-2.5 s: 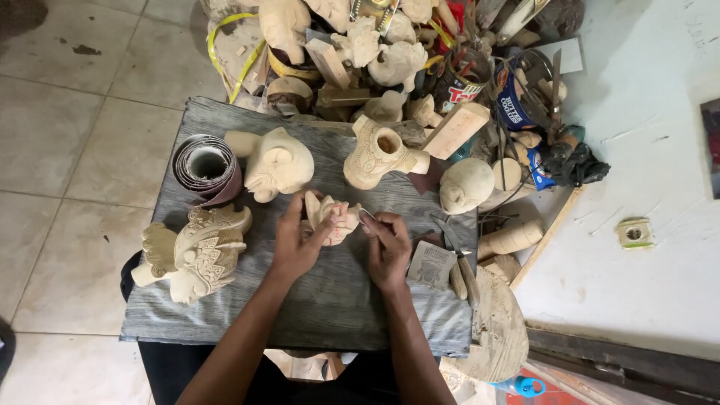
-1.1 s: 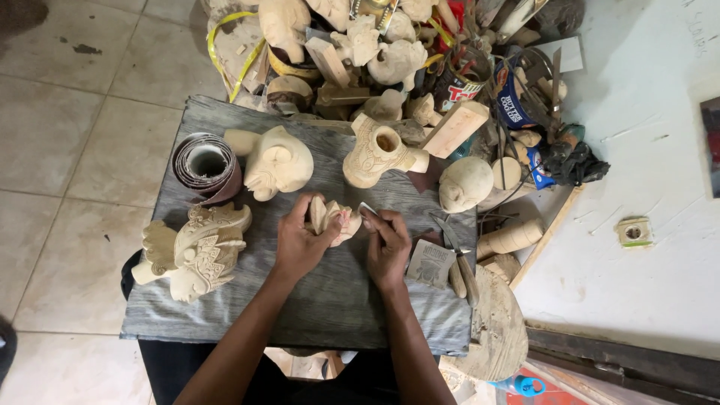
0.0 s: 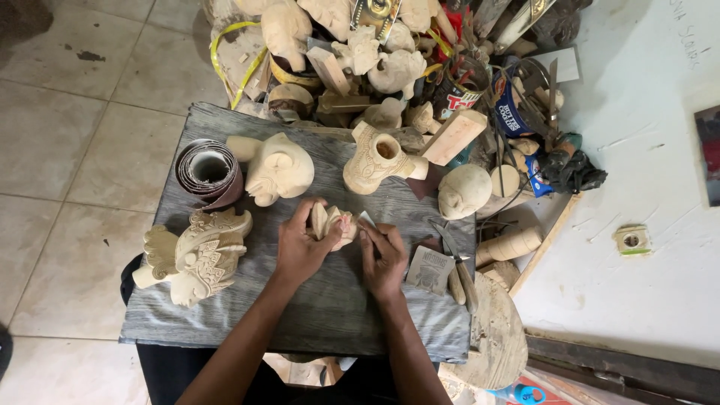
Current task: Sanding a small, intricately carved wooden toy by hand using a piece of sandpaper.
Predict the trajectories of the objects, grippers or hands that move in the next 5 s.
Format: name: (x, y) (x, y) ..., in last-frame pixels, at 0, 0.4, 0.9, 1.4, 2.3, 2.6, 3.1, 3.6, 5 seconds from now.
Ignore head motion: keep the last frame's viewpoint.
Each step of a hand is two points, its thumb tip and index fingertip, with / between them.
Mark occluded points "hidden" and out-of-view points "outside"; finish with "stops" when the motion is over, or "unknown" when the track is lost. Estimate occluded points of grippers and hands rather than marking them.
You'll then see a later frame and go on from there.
small folded piece of sandpaper: (366, 220) (377, 212) (359, 225) (357, 227) (356, 226) (353, 224) (355, 226) (358, 222) (354, 220)
left hand: (341, 225)/(326, 207) (340, 223)/(325, 205) (341, 223)/(326, 204) (335, 218)/(324, 206) (330, 214)/(321, 208) (331, 213)/(321, 208) (327, 210)/(319, 206) (333, 213)/(324, 207) (337, 217)/(324, 206)
right hand: (365, 231)/(362, 218) (380, 222)/(375, 208) (358, 236)/(353, 223) (352, 239)/(349, 225) (352, 241)/(351, 222) (351, 241)/(347, 221) (352, 242)/(349, 222) (358, 237)/(356, 216) (351, 237)/(350, 216)

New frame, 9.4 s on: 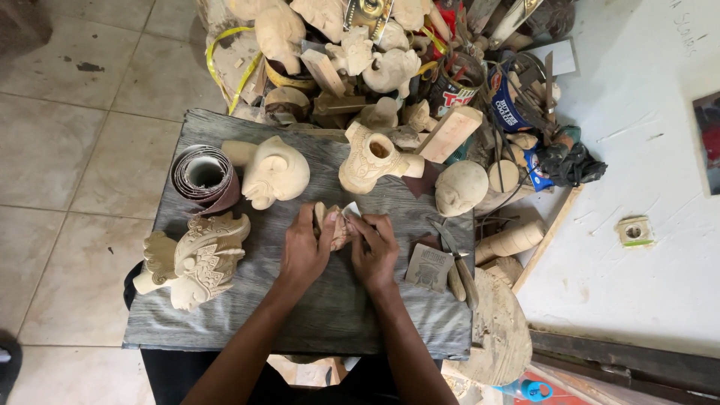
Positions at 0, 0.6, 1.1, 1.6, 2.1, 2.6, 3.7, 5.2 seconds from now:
small folded piece of sandpaper: (351, 210) (355, 221) (355, 219) (358, 221) (358, 219) (357, 216) (354, 212) (360, 227)
right hand: (351, 223)/(349, 214) (354, 234)/(351, 225) (354, 233)/(351, 223) (356, 235)/(353, 225) (355, 232)/(353, 222) (354, 231)/(352, 221) (353, 225)/(352, 216) (358, 237)/(356, 229)

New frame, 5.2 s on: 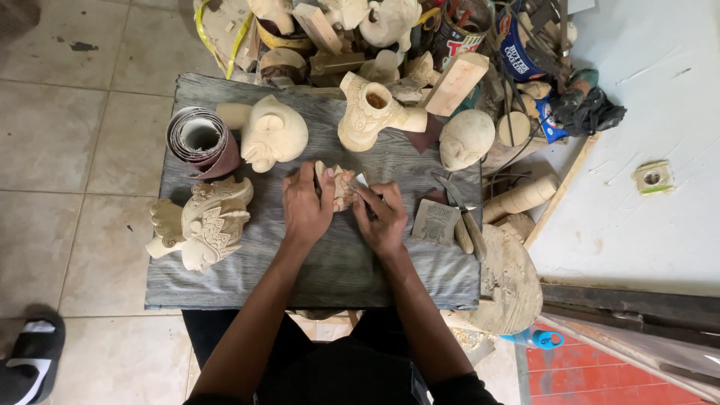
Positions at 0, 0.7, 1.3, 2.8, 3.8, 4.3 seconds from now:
small folded piece of sandpaper: (360, 182) (353, 167) (357, 172) (357, 177) (362, 177) (365, 179)
right hand: (358, 192)/(355, 185) (352, 178)/(349, 170) (354, 182)/(352, 174) (350, 187)/(351, 177) (355, 185)/(354, 175) (360, 189)/(356, 181)

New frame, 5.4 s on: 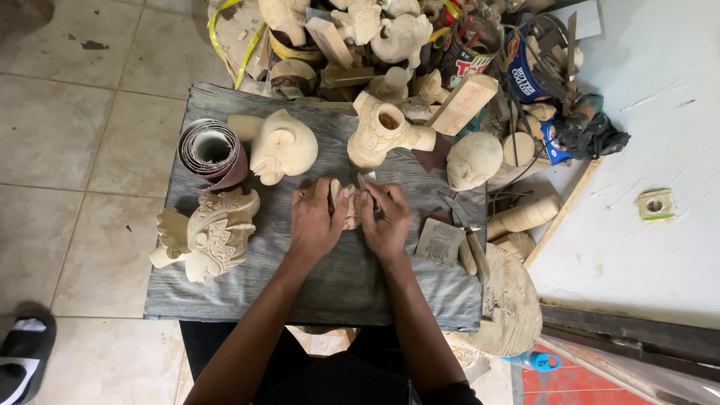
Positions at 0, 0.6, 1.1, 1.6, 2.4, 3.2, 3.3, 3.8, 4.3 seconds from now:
small folded piece of sandpaper: (369, 179) (372, 192) (390, 194) (376, 197) (370, 197) (364, 194) (364, 193) (366, 196) (368, 197)
right hand: (367, 193)/(364, 183) (372, 204)/(366, 194) (394, 206)/(386, 195) (371, 207)/(368, 200) (367, 210)/(362, 200) (366, 207)/(357, 196) (367, 206)/(358, 193) (363, 209)/(358, 198) (365, 211)/(360, 203)

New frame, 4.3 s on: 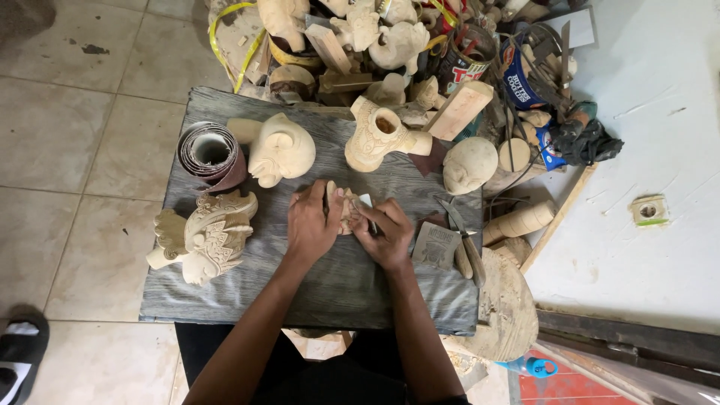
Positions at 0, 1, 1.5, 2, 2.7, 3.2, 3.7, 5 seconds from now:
small folded piece of sandpaper: (364, 200) (366, 206) (368, 208) (370, 210) (366, 201) (367, 201) (369, 203) (390, 199)
right hand: (362, 213)/(357, 206) (366, 217)/(357, 208) (367, 220)/(359, 212) (367, 222)/(361, 214) (365, 216)/(359, 205) (365, 216)/(360, 206) (368, 216)/(360, 207) (390, 211)/(384, 200)

